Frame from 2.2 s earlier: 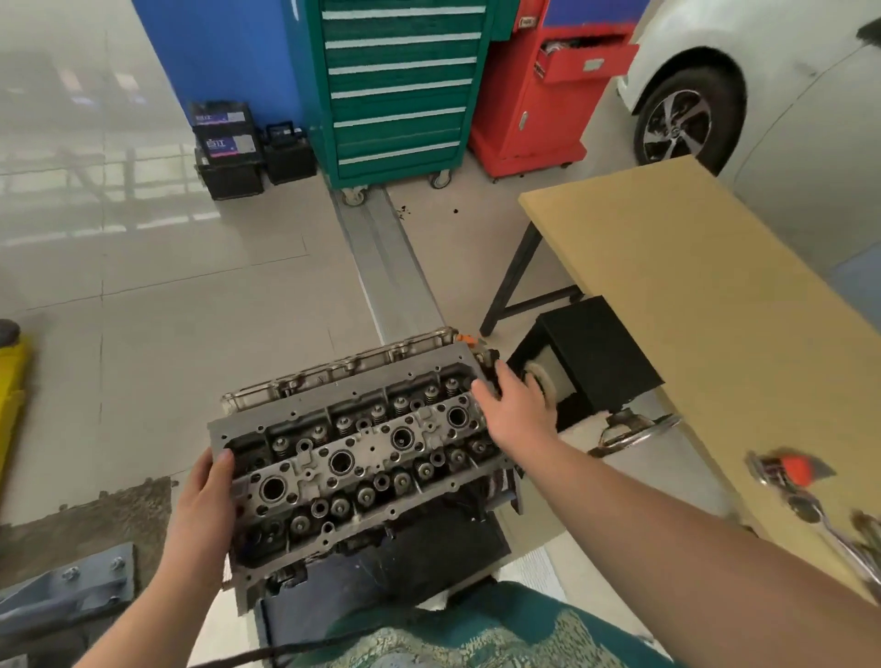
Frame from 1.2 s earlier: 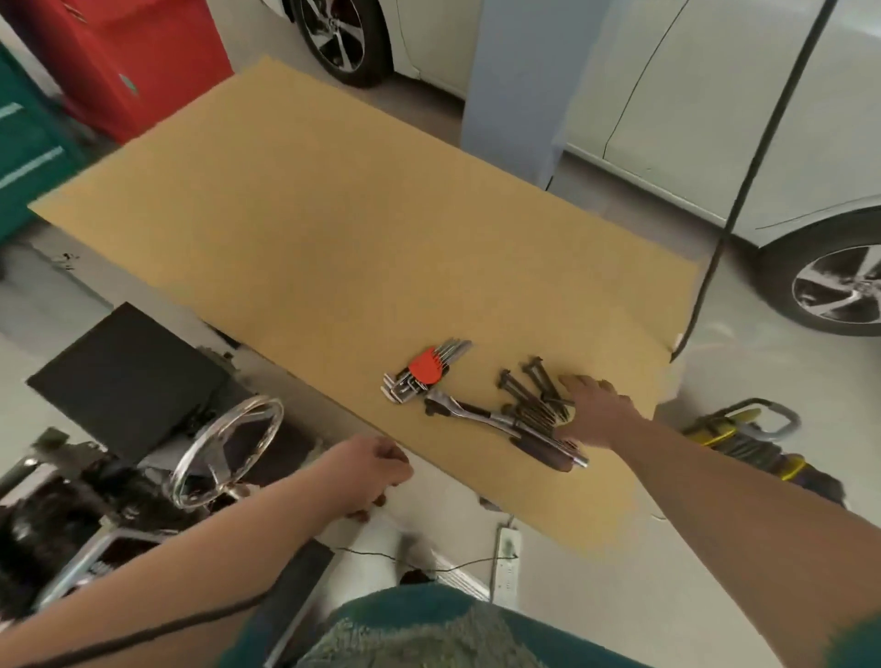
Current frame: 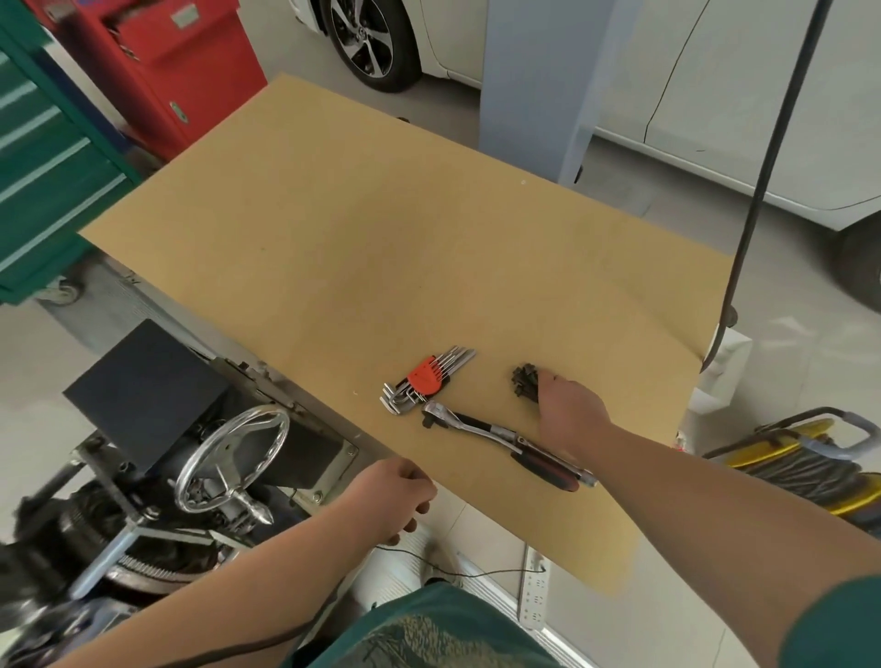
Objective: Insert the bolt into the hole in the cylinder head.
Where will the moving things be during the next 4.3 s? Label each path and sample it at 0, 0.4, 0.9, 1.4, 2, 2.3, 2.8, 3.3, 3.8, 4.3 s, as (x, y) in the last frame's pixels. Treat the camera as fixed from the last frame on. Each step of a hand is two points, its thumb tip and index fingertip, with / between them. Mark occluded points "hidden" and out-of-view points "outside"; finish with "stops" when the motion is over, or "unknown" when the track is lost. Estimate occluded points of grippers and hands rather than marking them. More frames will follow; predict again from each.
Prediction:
bunch of long dark bolts: (529, 384) (499, 370) outside outside outside outside outside outside outside outside
left hand: (428, 488)/(431, 488) (404, 510)/(414, 505) outside outside outside outside outside outside outside outside
right hand: (553, 409)/(545, 384) (496, 385)/(492, 377) outside outside outside outside outside outside outside outside

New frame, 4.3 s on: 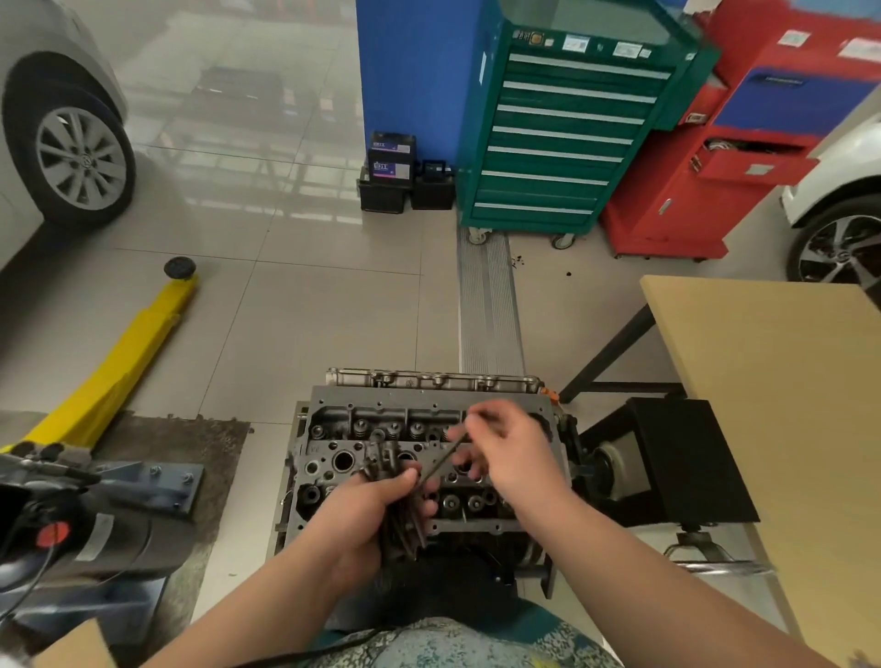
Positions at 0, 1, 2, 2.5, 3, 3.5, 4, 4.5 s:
bunch of long dark bolts: (394, 496) (360, 509) (359, 519) (322, 503) (291, 523) (279, 540) (289, 559) (243, 595)
long dark bolt: (445, 456) (442, 423) hidden hidden hidden hidden hidden hidden
long dark bolt: hidden hidden hidden (383, 443) (387, 414) hidden hidden hidden
left hand: (417, 480)/(424, 470) (379, 508)/(386, 476) (382, 521)/(388, 486) (346, 489)/(351, 470) (308, 516)/(312, 481) (301, 527)/(300, 492) (304, 527)/(309, 498) (254, 571)/(248, 547)
right hand: (469, 419)/(464, 412) (453, 418)/(441, 412) (429, 432)/(424, 399) (406, 397)/(395, 406) (384, 404)/(376, 392) (358, 429)/(363, 391) (332, 446)/(323, 435) (326, 484)/(307, 471)

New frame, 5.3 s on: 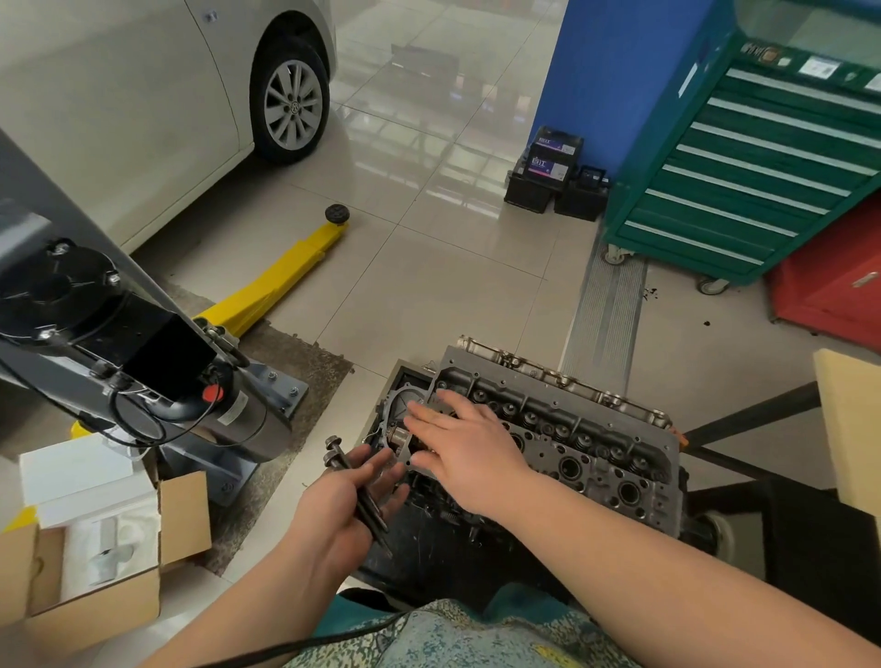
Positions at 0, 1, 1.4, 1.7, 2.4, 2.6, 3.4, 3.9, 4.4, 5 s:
bunch of long dark bolts: (358, 493) (398, 473) (400, 468) (408, 467) (450, 465) (464, 460) (471, 459) (513, 457) hidden hidden
long dark bolt: hidden hidden hidden hidden (565, 476) (560, 485) (550, 486) hidden hidden hidden
left hand: (376, 472)/(379, 450) (397, 439)/(408, 430) (402, 433)/(411, 424) (414, 434)/(425, 423) (459, 439)/(471, 428) (464, 437)/(470, 426) (476, 430)/(485, 422) (522, 470)/(538, 444) (547, 541)/(562, 484) (521, 577)/(544, 493)
right hand: (414, 448)/(403, 410) (498, 448)/(488, 429) (486, 457)/(475, 439) (478, 476)/(475, 437) (578, 480)/(577, 459) (568, 491)/(566, 468) (559, 496)/(552, 474) (543, 513)/(546, 481) (631, 529)/(634, 508) (626, 529)/(623, 504)

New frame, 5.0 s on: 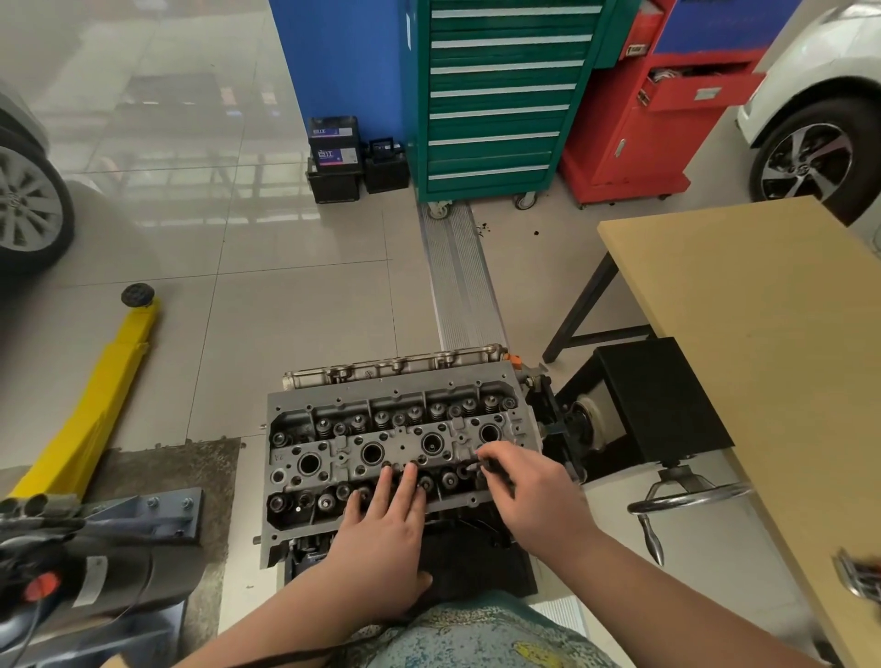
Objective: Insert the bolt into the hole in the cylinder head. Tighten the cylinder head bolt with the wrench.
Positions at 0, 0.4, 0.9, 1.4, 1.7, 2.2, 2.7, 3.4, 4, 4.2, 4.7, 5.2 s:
chrome extension bar: hidden hidden hidden outside outside outside outside outside outside outside outside (592, 551)
chrome socket with black bit: hidden hidden hidden outside outside outside outside outside outside outside (850, 627) (555, 501)
left hand: (430, 571)/(422, 479) (431, 574)/(423, 480) (424, 566)/(421, 480) (560, 555)/(550, 496) (774, 633)/(769, 612) outside outside outside outside outside outside (544, 505)/(577, 481)
right hand: (488, 474)/(476, 454) (463, 502)/(466, 445) (459, 524)/(464, 456) (630, 589)/(619, 564) outside outside outside outside outside outside (847, 661)/(829, 647) (608, 566)/(599, 547)

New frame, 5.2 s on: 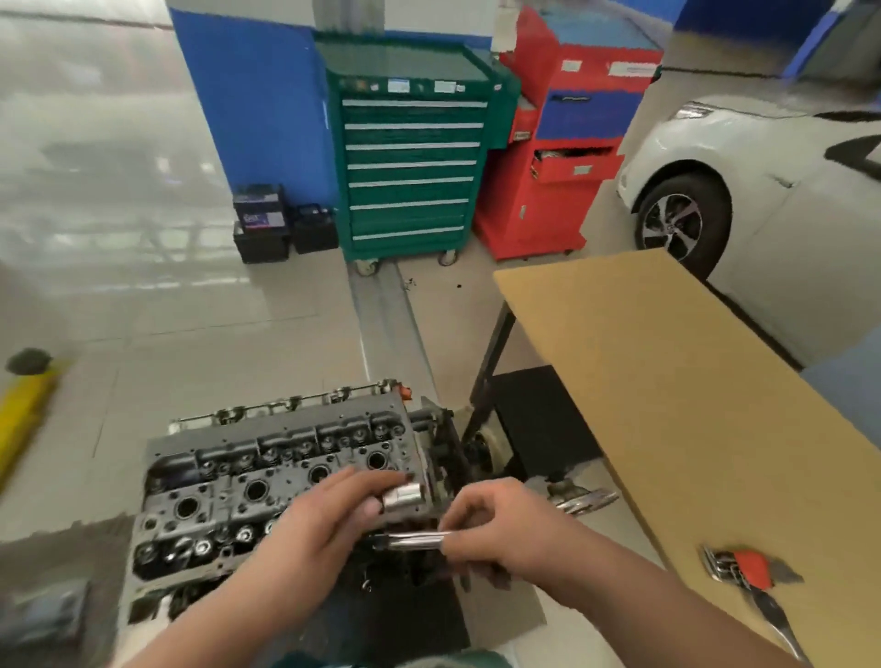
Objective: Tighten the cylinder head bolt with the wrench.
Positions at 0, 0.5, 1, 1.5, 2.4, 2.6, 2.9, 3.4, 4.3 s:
chrome extension bar: (434, 541) (330, 444) (318, 453) (357, 458) (447, 442) (437, 455) (428, 444) (425, 359) (410, 371)
chrome socket with black bit: (396, 497) (244, 480) (253, 490) (287, 479) (403, 462) (402, 470) (400, 462) (413, 390) (401, 405)
left hand: (380, 498)/(411, 475) (239, 500)/(270, 461) (243, 497)/(280, 473) (282, 478)/(307, 456) (424, 464)/(410, 464) (424, 470)/(393, 486) (422, 464)/(400, 471) (377, 469)/(340, 416) (407, 421)/(401, 389)
right hand: (441, 550)/(438, 536) (330, 433)/(325, 438) (320, 431)/(319, 444) (360, 437)/(356, 450) (439, 444)/(448, 449) (436, 450)/(446, 466) (422, 427)/(420, 427) (416, 366)/(405, 346) (387, 373)/(386, 338)

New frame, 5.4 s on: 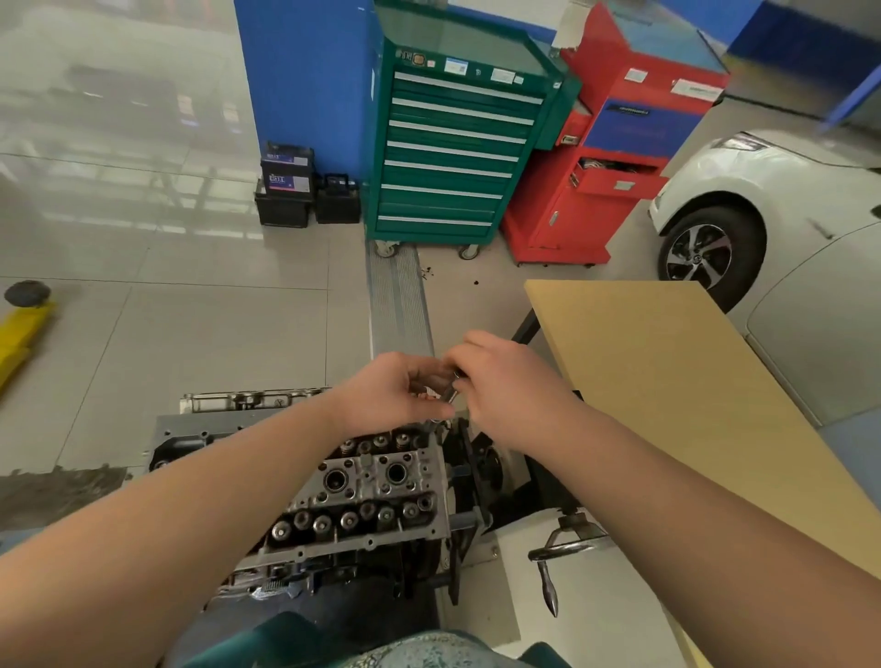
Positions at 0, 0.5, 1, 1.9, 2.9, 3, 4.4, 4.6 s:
left hand: (453, 414)/(460, 389) (461, 420)/(459, 396) (459, 416)/(460, 401) (465, 420)/(461, 402) (458, 431)/(463, 404) (457, 425)/(453, 408) (449, 420)/(445, 408) (451, 425)/(455, 419)
right hand: (454, 381)/(444, 370) (436, 379)/(461, 378) (439, 397)/(455, 374) (436, 386)/(474, 383) (443, 390)/(469, 380) (428, 389)/(467, 380) (428, 398)/(465, 382) (445, 393)/(476, 388)

